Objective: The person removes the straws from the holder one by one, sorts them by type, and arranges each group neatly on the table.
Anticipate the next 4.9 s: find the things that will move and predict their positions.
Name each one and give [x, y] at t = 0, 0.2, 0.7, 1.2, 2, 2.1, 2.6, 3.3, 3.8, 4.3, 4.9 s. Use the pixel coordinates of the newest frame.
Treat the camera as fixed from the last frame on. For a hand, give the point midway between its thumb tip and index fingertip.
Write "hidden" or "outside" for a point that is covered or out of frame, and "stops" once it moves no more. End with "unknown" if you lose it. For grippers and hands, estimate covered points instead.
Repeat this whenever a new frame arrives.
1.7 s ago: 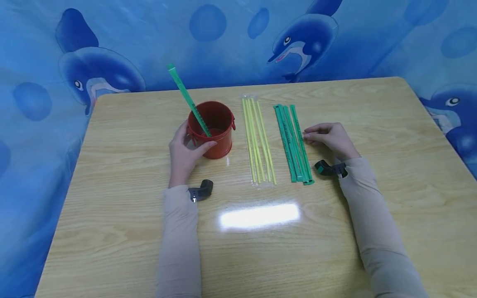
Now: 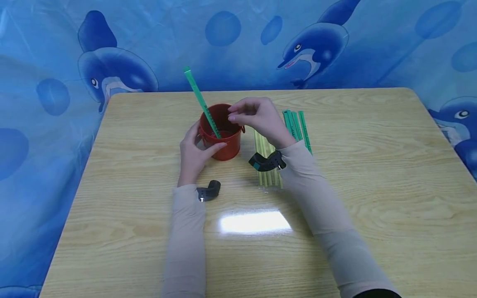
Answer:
green wrapped straw: [205, 108] [205, 108] [205, 108] [202, 110] [211, 102] [215, 103] [234, 91] [259, 82] [302, 86] [322, 108] [338, 140]
right hand: [233, 114] [223, 110] [215, 107] [210, 118] [215, 112] [219, 111] [236, 101] [256, 94] [294, 98] [320, 116] [341, 142]

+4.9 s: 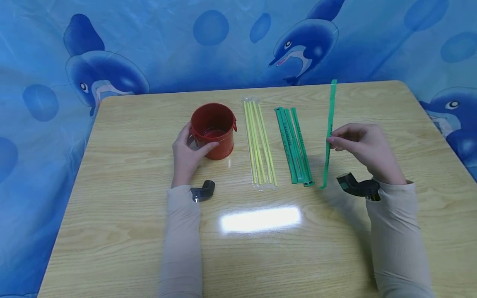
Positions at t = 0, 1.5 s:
green wrapped straw: [329, 136] [310, 143]
right hand: [332, 138] [315, 139]

